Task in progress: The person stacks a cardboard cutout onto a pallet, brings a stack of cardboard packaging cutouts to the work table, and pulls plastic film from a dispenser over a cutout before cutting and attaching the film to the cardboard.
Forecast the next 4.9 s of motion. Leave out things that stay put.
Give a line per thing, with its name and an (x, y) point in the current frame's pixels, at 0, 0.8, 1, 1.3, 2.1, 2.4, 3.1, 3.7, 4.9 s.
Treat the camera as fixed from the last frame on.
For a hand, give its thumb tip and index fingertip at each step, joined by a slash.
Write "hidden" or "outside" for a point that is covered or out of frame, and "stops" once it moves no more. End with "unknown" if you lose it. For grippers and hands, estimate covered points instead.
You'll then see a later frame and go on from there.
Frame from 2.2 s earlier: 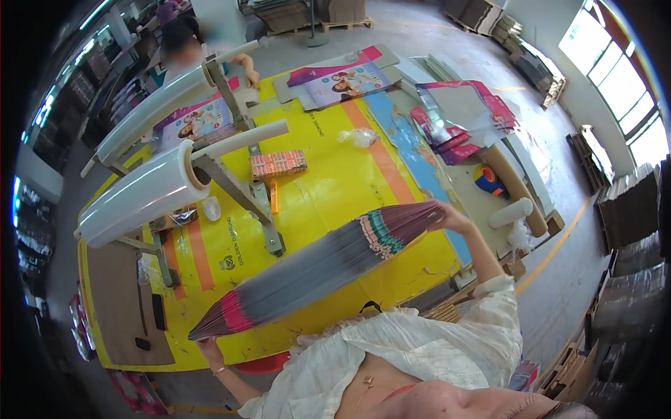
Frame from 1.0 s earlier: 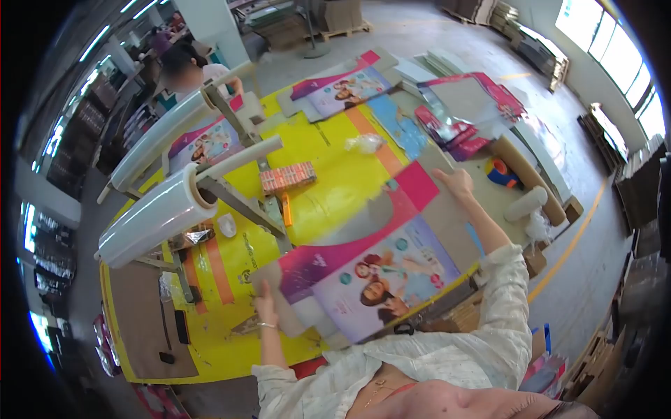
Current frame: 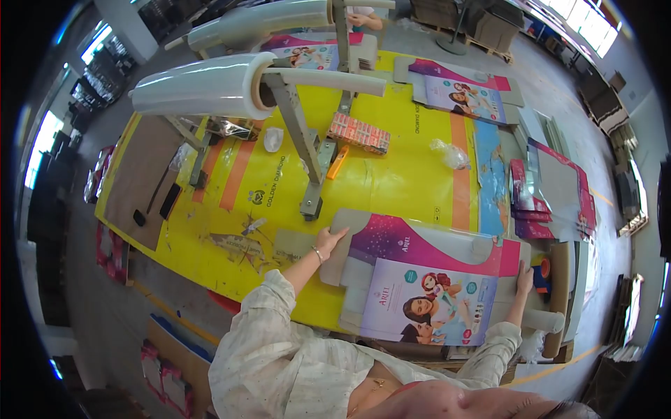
left hand: (347, 229)/(341, 230) (225, 357)/(239, 311) (183, 375)/(191, 342) (153, 390)/(158, 361) outside/(164, 402) outside outside (221, 370)/(221, 368) (224, 377)/(220, 376)
right hand: (522, 261)/(529, 267) (226, 323)/(227, 310) (180, 348)/(180, 340) (148, 366)/(149, 360) (160, 406)/(157, 401) outside/(173, 418) outside (309, 368)/(314, 358) (325, 340)/(339, 324)

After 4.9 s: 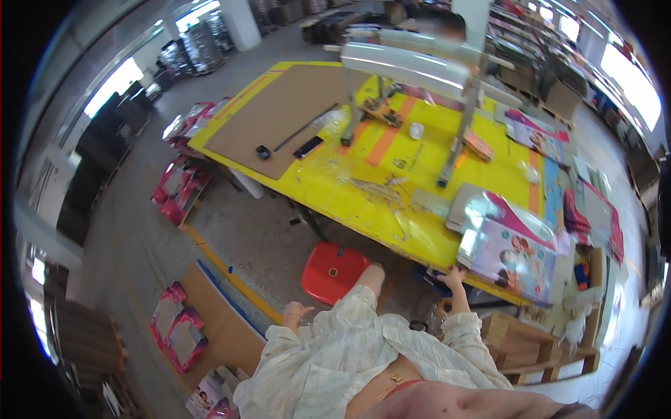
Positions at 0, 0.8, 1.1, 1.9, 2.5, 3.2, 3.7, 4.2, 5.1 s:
slim metal utility knife: (396, 181) (396, 181) (396, 181) (396, 181) (396, 181) (372, 168) (377, 176) (400, 187) (460, 188)
left hand: (313, 308)/(303, 310) (321, 306)/(314, 313) (321, 308)/(319, 309) (351, 186)/(346, 189) (355, 185)/(352, 188) (337, 162)/(350, 159) (353, 185)/(365, 177) (374, 192)/(387, 185) (328, 200)/(324, 200)
right hand: (437, 278)/(450, 267) (436, 278)/(450, 268) (436, 281)/(448, 268) (402, 209)/(410, 207) (394, 198)/(404, 190) (364, 169)/(367, 164) (360, 175)/(362, 174) (385, 183)/(387, 182) (423, 211)/(422, 211)

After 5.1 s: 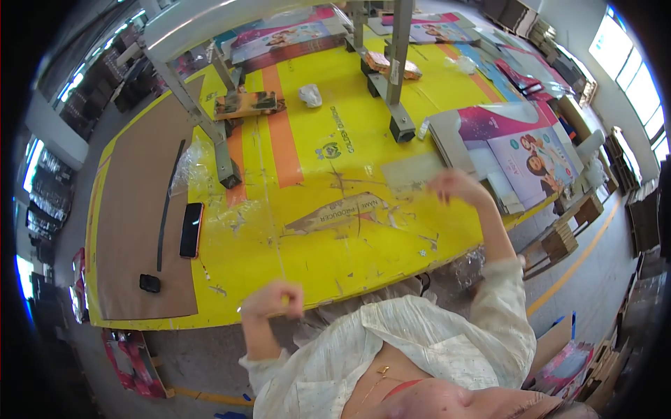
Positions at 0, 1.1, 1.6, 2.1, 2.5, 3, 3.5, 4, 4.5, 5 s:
left hand: (303, 305)/(297, 309) (304, 301)/(303, 304) (242, 216)/(221, 205) (238, 173)/(217, 169) (235, 174)/(215, 168) (236, 172)/(215, 166) (210, 156)/(193, 163) (164, 156)/(165, 165) (176, 141)/(183, 140) (158, 120)/(163, 119)
right hand: (438, 193)/(433, 193) (413, 263)/(412, 266) (418, 204)/(413, 186) (394, 130)/(407, 110) (395, 127)/(405, 107) (394, 127)/(405, 107) (363, 144)/(369, 127) (249, 315)/(242, 304) (221, 221)/(210, 229) (244, 278)/(235, 264)

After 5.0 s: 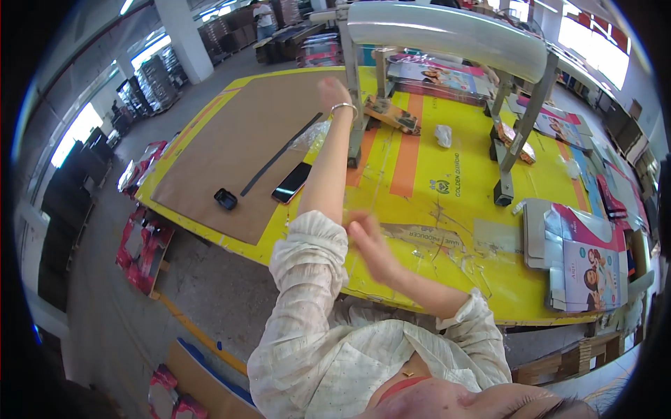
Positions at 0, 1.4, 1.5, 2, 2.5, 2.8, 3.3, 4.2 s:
left hand: (328, 81)/(331, 84) (321, 129)/(318, 127) (336, 137)/(333, 135) (414, 143)/(415, 130) (512, 313)/(529, 311) (530, 271)/(538, 263) (465, 252)/(489, 218) (262, 400)/outside
right hand: (350, 226)/(344, 214) (309, 263)/(312, 234) (305, 272)/(306, 249) (474, 120)/(475, 118) (554, 153)/(555, 157) (589, 175)/(586, 178) (575, 115)/(563, 112) (555, 401)/(551, 412)

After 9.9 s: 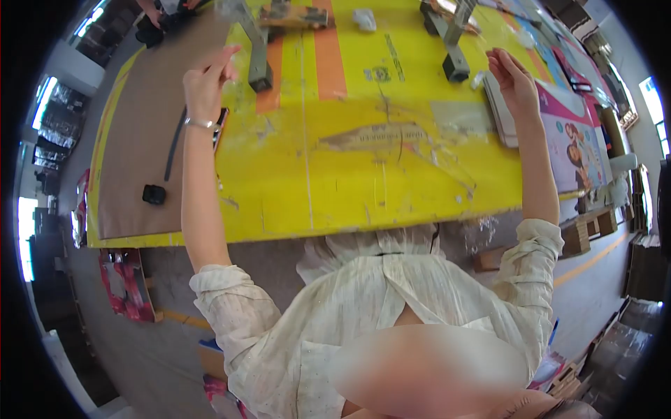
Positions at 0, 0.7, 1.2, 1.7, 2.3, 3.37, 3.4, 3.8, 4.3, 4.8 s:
slim metal utility knife: (478, 80) (478, 80) (478, 80) (478, 80) (480, 82) outside outside outside outside outside
clear plastic film sheet: (359, 52) (364, 132) (362, 97) (383, 75) (351, 63) (339, 71) (339, 71) (333, 72) (356, 63) (352, 69)
left hand: (228, 50)/(238, 49) (293, 259)/(297, 262) (287, 241)/(290, 240) (289, 234)/(286, 234) (219, 45)/(221, 46) outside stops
right hand: (505, 57)/(495, 51) (465, 230)/(460, 231) (464, 222)/(460, 212) (501, 105)/(497, 106) (478, 83)/(478, 83) outside outside outside outside outside

